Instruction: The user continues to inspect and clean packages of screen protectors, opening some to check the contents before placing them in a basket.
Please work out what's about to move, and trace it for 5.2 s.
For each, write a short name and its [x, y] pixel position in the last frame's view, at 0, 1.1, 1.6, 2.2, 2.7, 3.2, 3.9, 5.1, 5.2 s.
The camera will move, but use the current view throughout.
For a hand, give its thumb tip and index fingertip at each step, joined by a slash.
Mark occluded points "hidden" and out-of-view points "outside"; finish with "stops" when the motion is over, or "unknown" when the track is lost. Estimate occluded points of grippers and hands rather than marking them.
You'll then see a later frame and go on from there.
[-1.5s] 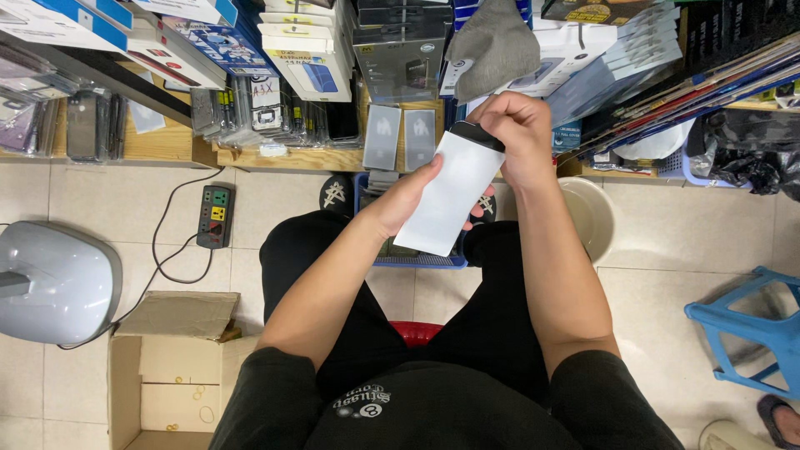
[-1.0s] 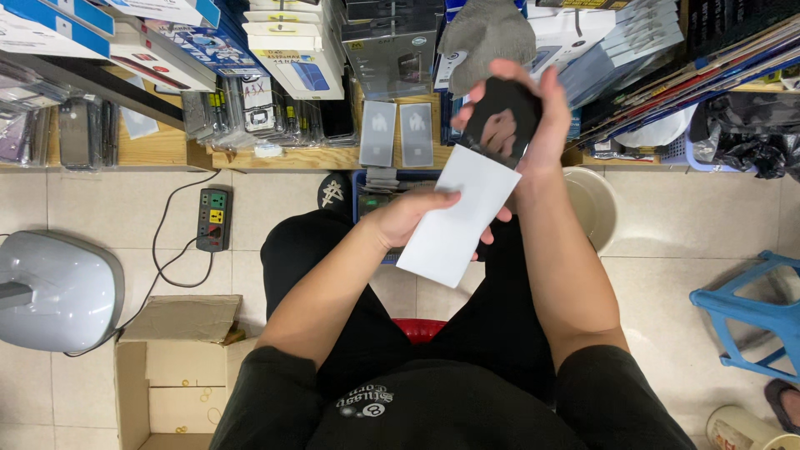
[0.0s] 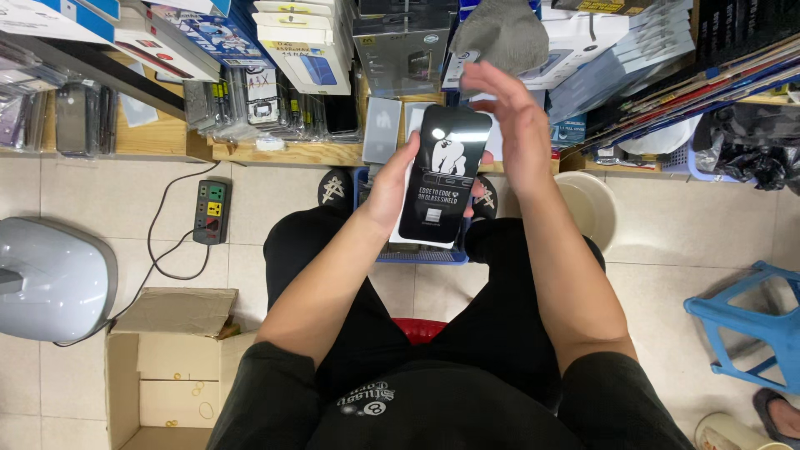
white translucent sleeve: [406, 231] [355, 200] [385, 222] [369, 186] [376, 222] [394, 240] [394, 231] [364, 199] [362, 201]
black screen protector with gorilla print: [445, 174] [374, 124] [416, 156] [403, 140] [414, 153] [437, 187] [427, 165] [368, 119] [367, 119]
left hand: [419, 138]/[478, 146] [330, 91]/[398, 83] [394, 119]/[443, 120] [370, 103]/[411, 81] [381, 112]/[432, 94] [428, 149]/[473, 157] [399, 131]/[458, 137] [334, 93]/[390, 80] [327, 94]/[391, 80]
right hand: [531, 116]/[481, 73] [387, 256]/[358, 208] [432, 211]/[401, 159] [407, 248]/[382, 191] [411, 235]/[379, 184] [472, 186]/[452, 120] [467, 166]/[468, 96] [432, 237]/[399, 181] [434, 239]/[400, 185]

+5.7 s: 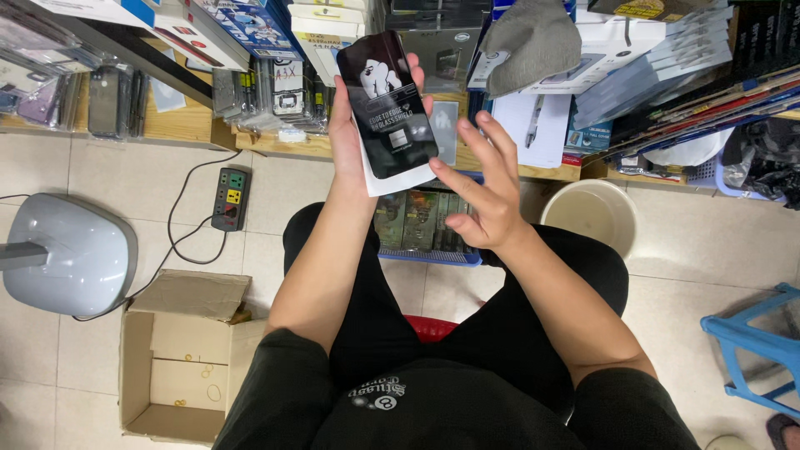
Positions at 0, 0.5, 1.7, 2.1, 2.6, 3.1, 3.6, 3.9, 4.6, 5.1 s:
white translucent sleeve: [390, 183] [400, 181] [421, 150] [452, 171] [458, 154] [434, 137] [435, 133] [433, 138] stops
black screen protector with gorilla print: [388, 105] [414, 117] [437, 126] [467, 145] [477, 145] [505, 148] [509, 163] [497, 161] stops
left hand: [341, 82]/[403, 58] [369, 90]/[386, 55] [429, 108]/[439, 69] [483, 157]/[483, 103] [489, 184]/[478, 99] [462, 144]/[442, 79] [454, 140]/[445, 85] [452, 131]/[445, 85] [454, 128]/[447, 89] [453, 131]/[451, 91]
right hand: [455, 230]/[431, 168] [440, 247]/[414, 189] [460, 212]/[429, 163] [505, 178]/[469, 127] [519, 148]/[488, 104] [555, 128]/[498, 91] [575, 141]/[488, 110] [566, 121]/[500, 126] [564, 119]/[487, 123] [564, 132]/[503, 142]

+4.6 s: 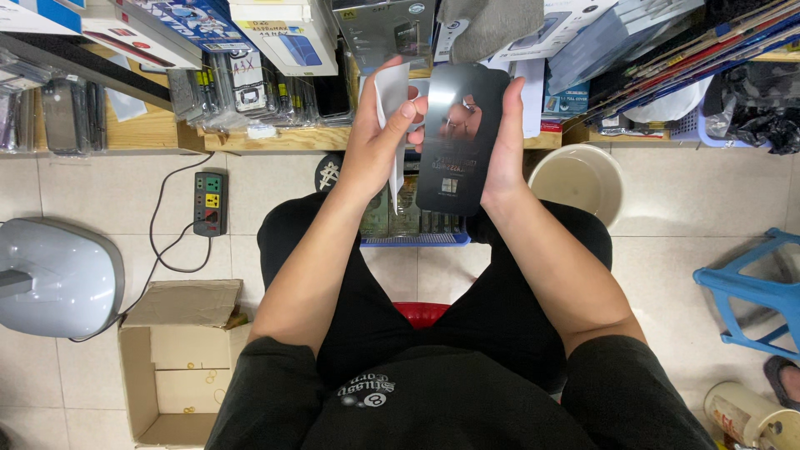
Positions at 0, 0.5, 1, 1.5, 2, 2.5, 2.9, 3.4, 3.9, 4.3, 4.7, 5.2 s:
white translucent sleeve: [394, 122] [395, 124] [391, 123] [379, 115] [388, 119] [431, 133] [408, 214] [411, 224] [417, 229] [416, 233] [438, 161] [460, 178]
black screen protector with gorilla print: [461, 140] [461, 141] [451, 139] [469, 135] [474, 132] [452, 108] [433, 134] [432, 139] [437, 148] [462, 167] [562, 105] [535, 122]
left hand: [411, 109]/[402, 67] [410, 112]/[406, 68] [411, 106]/[403, 74] [394, 97]/[386, 67] [404, 105]/[394, 68] [448, 142]/[449, 86] [399, 115]/[459, 122] [394, 114]/[464, 125] [403, 115]/[469, 128] [435, 143]/[475, 147] [449, 150]/[450, 159] [462, 192]/[436, 196]
right hand: [524, 87]/[446, 100] [527, 101]/[467, 118] [482, 110]/[439, 84] [535, 81]/[459, 62] [541, 79]/[466, 63] [455, 110]/[467, 61] [486, 98]/[478, 66] [473, 92]/[465, 62] [489, 82]/[463, 78] [514, 105]/[452, 82] [672, 48]/[594, 22] [607, 57]/[526, 46]

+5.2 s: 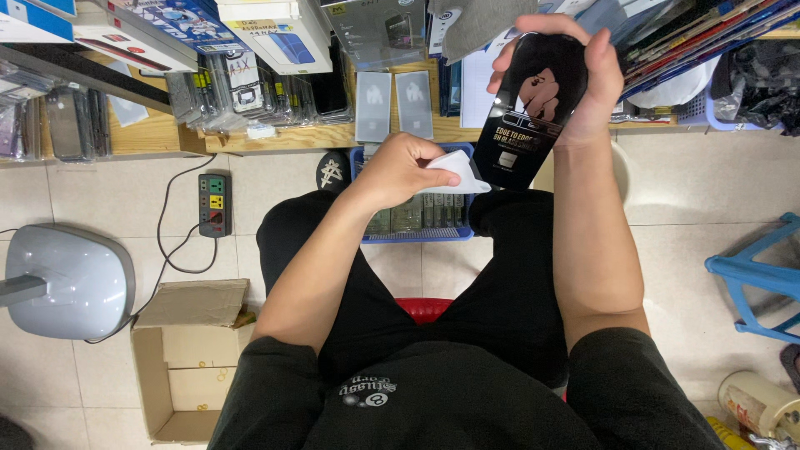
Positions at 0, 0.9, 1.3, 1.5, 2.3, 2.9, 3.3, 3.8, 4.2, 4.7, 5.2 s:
white translucent sleeve: [458, 172] [434, 179] [426, 164] [423, 160] [426, 90] [423, 83] [422, 76] [422, 79] [427, 86] [425, 80] [423, 73]
black screen protector with gorilla print: [530, 112] [440, 114] hidden hidden hidden hidden hidden hidden hidden hidden hidden
left hand: [460, 186]/[434, 191] [442, 152]/[437, 152] [436, 135]/[429, 137] [430, 127]/[419, 132] [413, 105]/[370, 77] [386, 93]/[366, 68] [374, 87]/[371, 63] [344, 75]/[372, 82] [416, 101]/[371, 79] [398, 91]/[377, 74] [375, 85]/[369, 63]
right hand: [602, 42]/[518, 34] [467, 100]/[423, 103] [442, 118]/[429, 115] [434, 128]/[424, 100] [430, 103]/[474, 86] [449, 88]/[470, 73] [456, 84]/[464, 65] [456, 81]/[467, 73] [430, 98]/[479, 84] [443, 89]/[470, 69] [463, 83]/[469, 65]

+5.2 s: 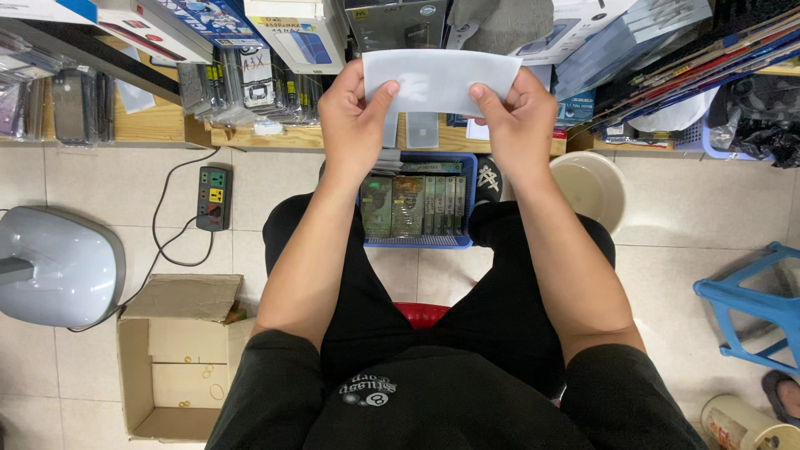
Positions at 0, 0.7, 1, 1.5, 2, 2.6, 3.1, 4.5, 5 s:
white translucent sleeve: [440, 81] [407, 116] [414, 127] [387, 119] [376, 106] stops
white translucent sleeve: [422, 129] [422, 129] [422, 129] [422, 129] [422, 129] [390, 42] [399, 44] [365, 120] [390, 135]
left hand: [394, 89]/[390, 67] [368, 91]/[376, 64] [352, 80]/[340, 53] [487, 235]/[484, 219] [464, 237]/[462, 220] [478, 225]/[470, 217] [488, 211]/[472, 195] [349, 88]/[440, 85] [382, 89]/[457, 114]
right hand: [478, 93]/[485, 77] [434, 134]/[428, 107] [431, 132]/[429, 116] [399, 123]/[398, 113] [396, 116]/[393, 102] [404, 131]/[440, 117] [411, 123]/[439, 117] [413, 151]/[398, 149] [411, 168]/[403, 163]

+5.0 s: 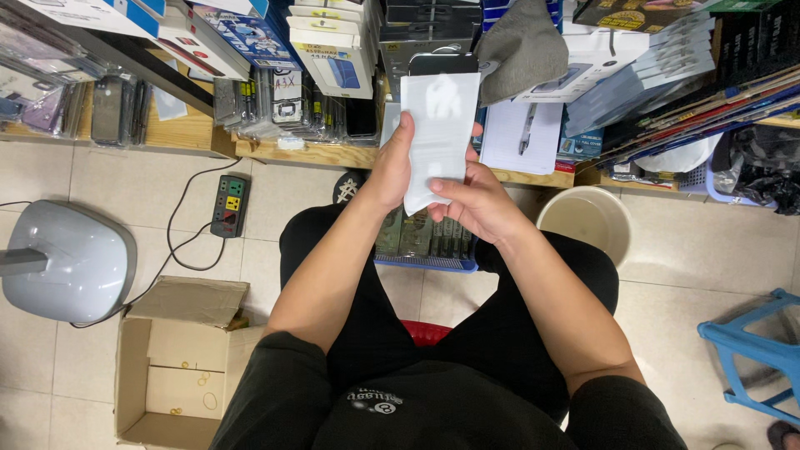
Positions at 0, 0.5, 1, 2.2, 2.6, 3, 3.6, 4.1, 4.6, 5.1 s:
white translucent sleeve: [439, 140] [463, 177] [494, 236] [423, 236] [404, 220] [381, 202] [395, 220] [401, 228] [383, 197] [395, 215]
black screen protector with gorilla print: [442, 65] [478, 106] [558, 136] [457, 174] [433, 155] [397, 129] [437, 157] [449, 169] [425, 142] [436, 148]
left hand: [413, 109]/[479, 137] [433, 146]/[495, 167] [483, 208]/[536, 245] [433, 151]/[486, 165] [406, 128]/[451, 128] [359, 104]/[423, 99] [415, 128]/[462, 128] [429, 139]/[481, 149] [393, 114]/[454, 124] [408, 121]/[471, 135]
right hand: [430, 184]/[423, 180] [527, 147]/[495, 124] [638, 109]/[576, 64] [494, 164]/[492, 100] [444, 209]/[429, 145] [405, 265]/[377, 215] [444, 230]/[413, 179] [509, 168]/[502, 108] [413, 262]/[383, 222] [428, 249]/[393, 207]

